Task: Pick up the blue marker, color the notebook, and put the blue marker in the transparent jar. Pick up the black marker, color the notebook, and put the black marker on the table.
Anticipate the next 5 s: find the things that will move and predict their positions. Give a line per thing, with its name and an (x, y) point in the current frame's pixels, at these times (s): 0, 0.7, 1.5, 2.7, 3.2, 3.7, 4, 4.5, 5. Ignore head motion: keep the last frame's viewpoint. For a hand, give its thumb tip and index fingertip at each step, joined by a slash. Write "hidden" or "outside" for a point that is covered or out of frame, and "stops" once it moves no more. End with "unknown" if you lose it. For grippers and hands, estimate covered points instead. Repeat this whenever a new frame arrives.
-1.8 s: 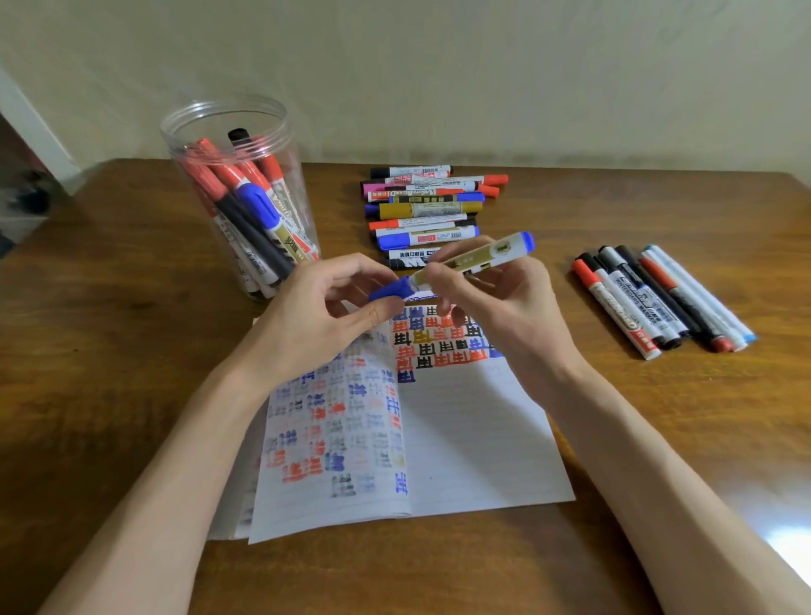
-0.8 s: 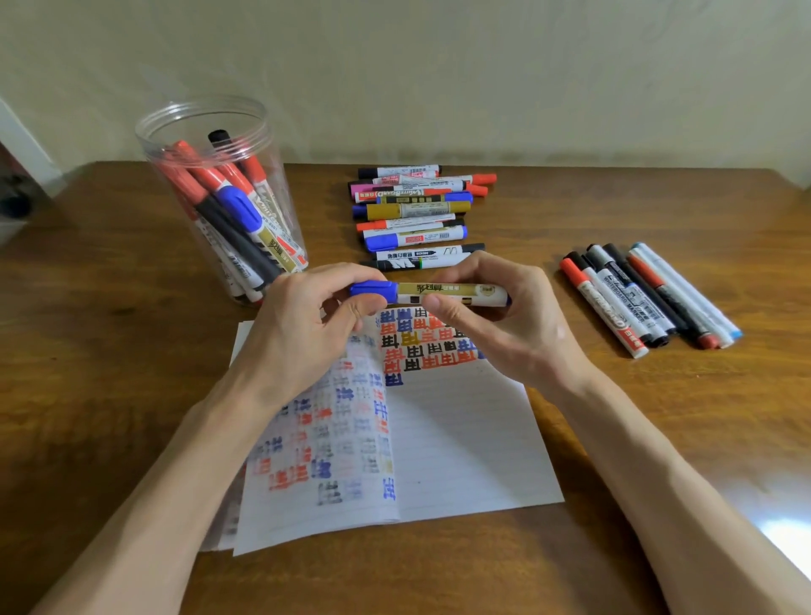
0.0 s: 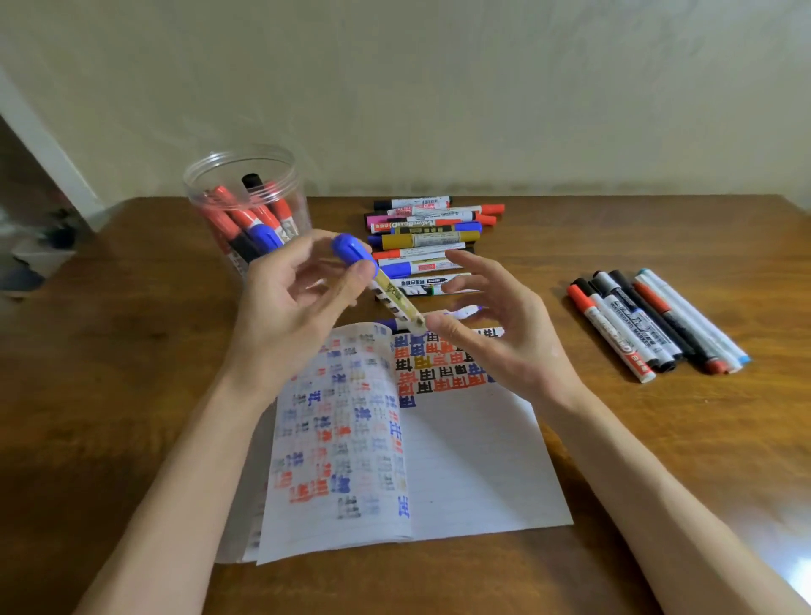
blue marker with gold label: (383, 284) (145, 65) (248, 181) (288, 252) stops
black marker with green-banded white barrel: (424, 287) (424, 287) (424, 287) (424, 287) (431, 290) (474, 295) (474, 299) (569, 259) (508, 324)
left hand: (368, 266)/(364, 256) (96, 11)/outside (292, 198)/(204, 111) (407, 302)/(393, 267) (396, 294)/(380, 279) (425, 328)/(426, 305) (428, 325)/(427, 330) (379, 326)/(390, 358) (386, 341)/(389, 371)
right hand: (433, 316)/(447, 251) (406, 340)/(400, 296) (419, 334)/(413, 295) (475, 306)/(471, 282) (469, 309)/(465, 290) (454, 287)/(449, 322) (450, 291)/(448, 334) (534, 246)/(523, 285) (459, 338)/(462, 346)

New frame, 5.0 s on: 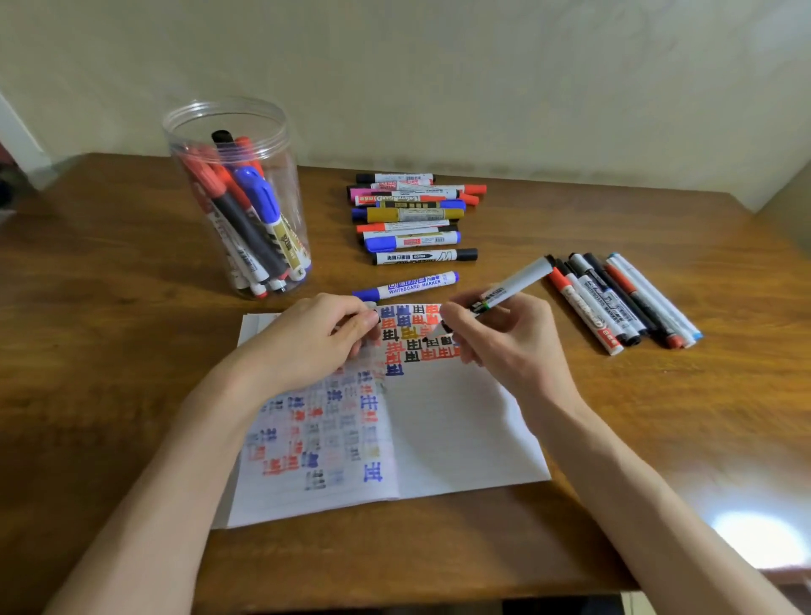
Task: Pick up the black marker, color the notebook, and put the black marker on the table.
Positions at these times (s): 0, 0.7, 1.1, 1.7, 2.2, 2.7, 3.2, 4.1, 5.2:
black marker with green-banded white barrel: (497, 294) (480, 317) (484, 317) (484, 315) (481, 315) (477, 320) (483, 316) (483, 316) (488, 257)
left hand: (376, 309)/(378, 339) (394, 311)/(399, 309) (394, 320)/(400, 311) (393, 319)/(397, 311) (391, 321)/(395, 313) (391, 320)/(395, 312) (391, 320)/(395, 312) (390, 320)/(394, 309) (394, 316)/(391, 294)
right hand: (449, 308)/(451, 316) (426, 330)/(433, 342) (431, 329)/(438, 344) (431, 331)/(437, 347) (434, 332)/(443, 349) (424, 331)/(432, 344) (429, 329)/(436, 346) (433, 332)/(439, 349) (434, 266)/(438, 276)

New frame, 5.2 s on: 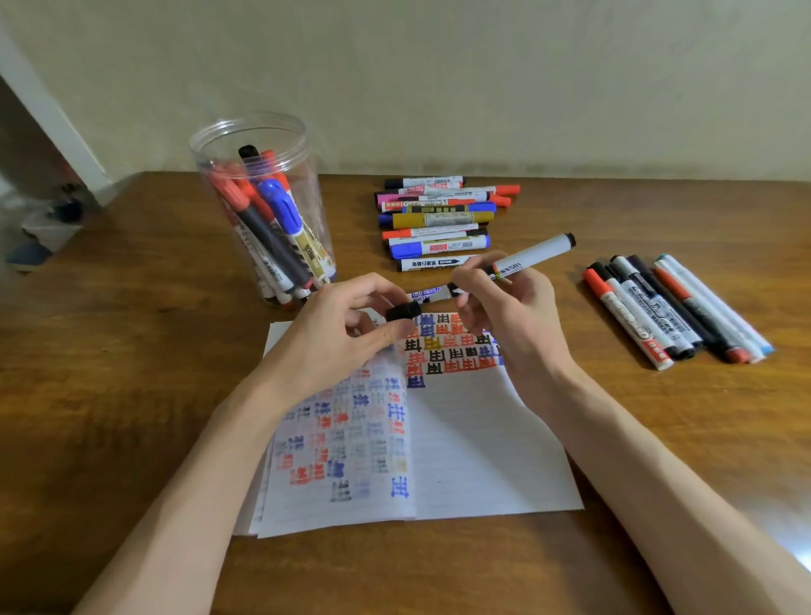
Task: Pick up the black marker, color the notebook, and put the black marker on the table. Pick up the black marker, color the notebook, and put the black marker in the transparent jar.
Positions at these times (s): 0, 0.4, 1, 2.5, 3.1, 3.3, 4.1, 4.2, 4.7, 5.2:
black marker with green-banded white barrel: (513, 264) (486, 275) (458, 293) (558, 284) (596, 292) (597, 296) (605, 312) stops
black marker with white barrel: (438, 262) (438, 262) (438, 262) (438, 262) (454, 256) (455, 253) (491, 231) (497, 253) (477, 273) (483, 279)
left hand: (413, 327)/(411, 304) (408, 317)/(408, 298) (396, 305)/(407, 286) (408, 289)/(403, 251) (414, 268)/(401, 253) (412, 255)/(403, 244) (432, 296)/(415, 260) (439, 310)/(428, 270) (438, 319)/(435, 310) (438, 323)/(429, 299)
right hand: (456, 274)/(459, 285) (440, 277)/(440, 292) (465, 292)/(462, 295) (548, 277)/(561, 280) (579, 281)/(597, 266) (555, 272)/(557, 270) (494, 263)/(508, 259) (484, 269)/(494, 274) (453, 288)/(457, 297) (457, 284)/(457, 297)

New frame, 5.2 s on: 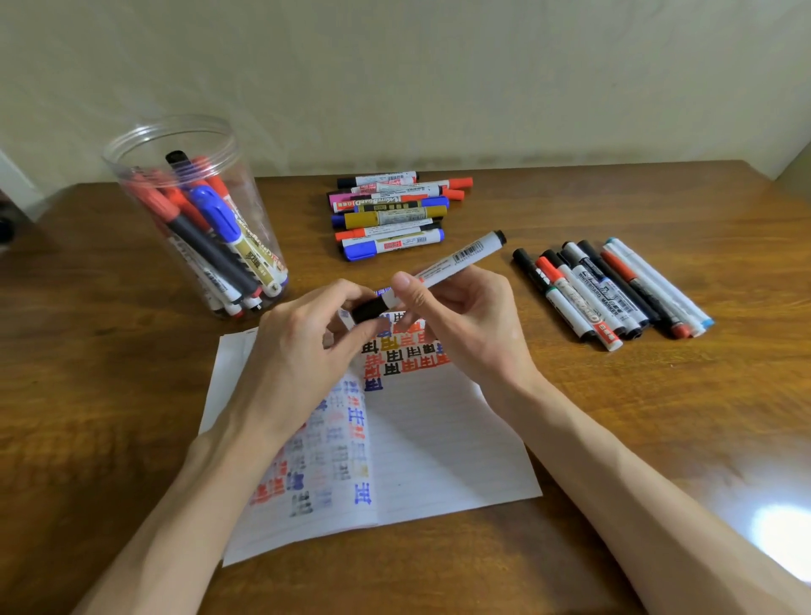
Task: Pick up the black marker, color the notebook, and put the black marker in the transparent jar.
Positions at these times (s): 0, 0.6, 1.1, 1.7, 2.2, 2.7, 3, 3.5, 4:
black marker with white barrel: (430, 275) (433, 275) (432, 280) (435, 277) (470, 263) (466, 315) (456, 321) (455, 319) (451, 325)
left hand: (386, 324)/(379, 299) (378, 317)/(389, 329) (372, 319)/(373, 337) (378, 316)/(378, 352) (347, 329)/(354, 352) (355, 321)/(350, 338) (354, 324)/(351, 332) stops
right hand: (404, 282)/(406, 295) (403, 295)/(401, 298) (398, 291)/(398, 308) (408, 301)/(398, 299) (438, 269)/(437, 287) (415, 331)/(421, 342) (404, 342)/(406, 350) (405, 342)/(410, 358) (401, 348)/(406, 361)

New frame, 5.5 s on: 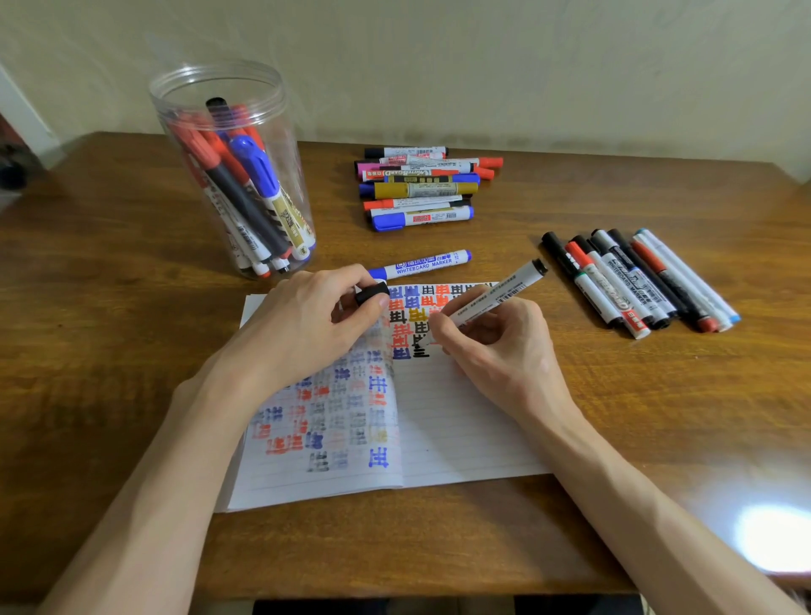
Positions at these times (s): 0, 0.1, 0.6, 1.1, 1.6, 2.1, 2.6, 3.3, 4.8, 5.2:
black marker with white barrel: (490, 299) (489, 298) (492, 296) (497, 292) (521, 263) (499, 249) (474, 255) (458, 263) (443, 245) outside
left hand: (388, 294)/(383, 296) (388, 294)/(383, 296) (389, 294)/(384, 297) (388, 294)/(383, 299) (399, 292)/(403, 275) (396, 285)/(389, 259) (401, 292)/(396, 263) (396, 282)/(405, 260) (390, 239)/(397, 223) outside
right hand: (438, 316)/(442, 329) (438, 319)/(442, 333) (440, 317)/(442, 332) (444, 314)/(445, 332) (468, 269)/(467, 272) (456, 252)/(458, 264) (438, 258)/(437, 264) (469, 236)/(437, 261) (459, 257)/(450, 236) (403, 244)/(390, 220)

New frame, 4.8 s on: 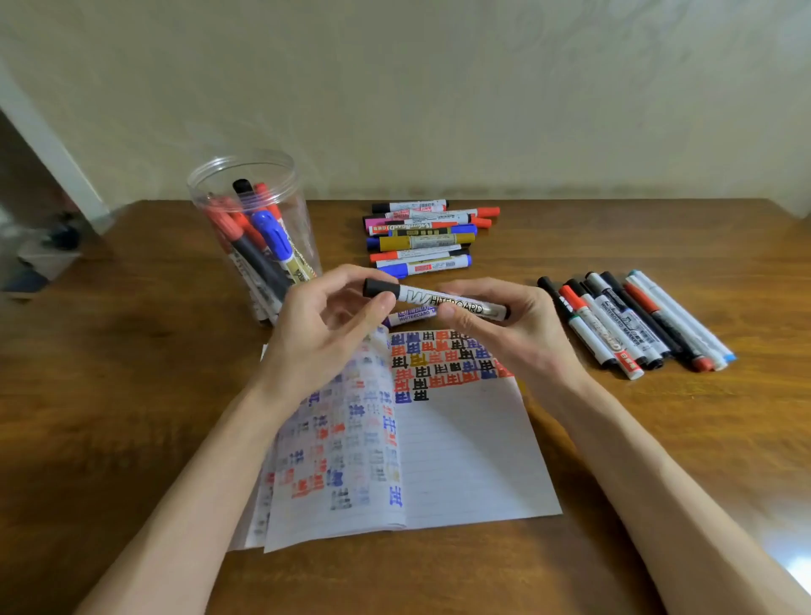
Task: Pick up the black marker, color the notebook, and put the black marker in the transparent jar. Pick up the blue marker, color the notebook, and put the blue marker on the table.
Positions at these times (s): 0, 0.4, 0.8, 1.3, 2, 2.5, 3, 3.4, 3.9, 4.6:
black marker with white barrel: (436, 299) (228, 97) (244, 167) (266, 206) (292, 254) stops
blue marker with white barrel and red logo: (426, 266) (426, 266) (426, 266) (426, 266) (424, 273) (445, 270) (450, 286) (452, 286) (446, 299) (464, 301)
left hand: (388, 297)/(394, 283) (183, 44)/(175, 17) (224, 128)/(203, 101) (293, 182)/(266, 190) (407, 279)/(397, 251) (414, 279)/(415, 264) (412, 309)/(404, 326) (412, 306)/(413, 343) (419, 326)/(417, 315) (420, 325)/(418, 365)
right hand: (449, 311)/(442, 291) (403, 297)/(391, 276) (410, 299)/(398, 280) (420, 295)/(406, 280) (477, 280)/(468, 271) (459, 252)/(447, 280) (426, 279)/(423, 310) (430, 279)/(424, 304) (430, 299)/(427, 310) (444, 310)/(434, 304)

